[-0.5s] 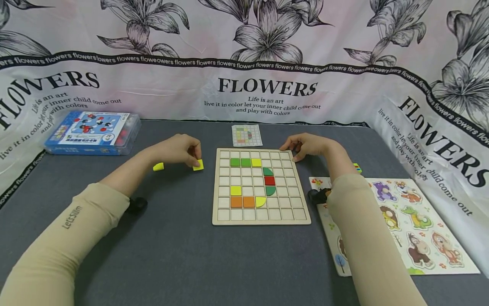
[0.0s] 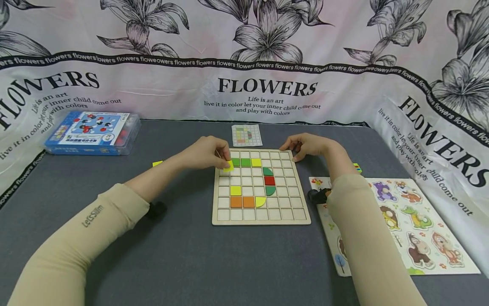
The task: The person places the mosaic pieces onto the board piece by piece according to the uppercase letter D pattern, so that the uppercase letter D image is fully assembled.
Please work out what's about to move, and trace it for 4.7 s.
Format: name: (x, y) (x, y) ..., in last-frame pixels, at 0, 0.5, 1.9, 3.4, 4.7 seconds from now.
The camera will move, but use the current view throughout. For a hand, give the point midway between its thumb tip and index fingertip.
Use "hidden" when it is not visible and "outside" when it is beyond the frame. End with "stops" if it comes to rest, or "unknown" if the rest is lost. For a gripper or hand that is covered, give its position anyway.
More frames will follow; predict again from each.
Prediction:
yellow square mosaic tile: (228, 167) (235, 178) stops
yellow square mosaic tile: (157, 164) (157, 164) (157, 164) (157, 164) (185, 162)
left hand: (232, 165) (241, 175) (218, 164) (164, 165) (194, 160)

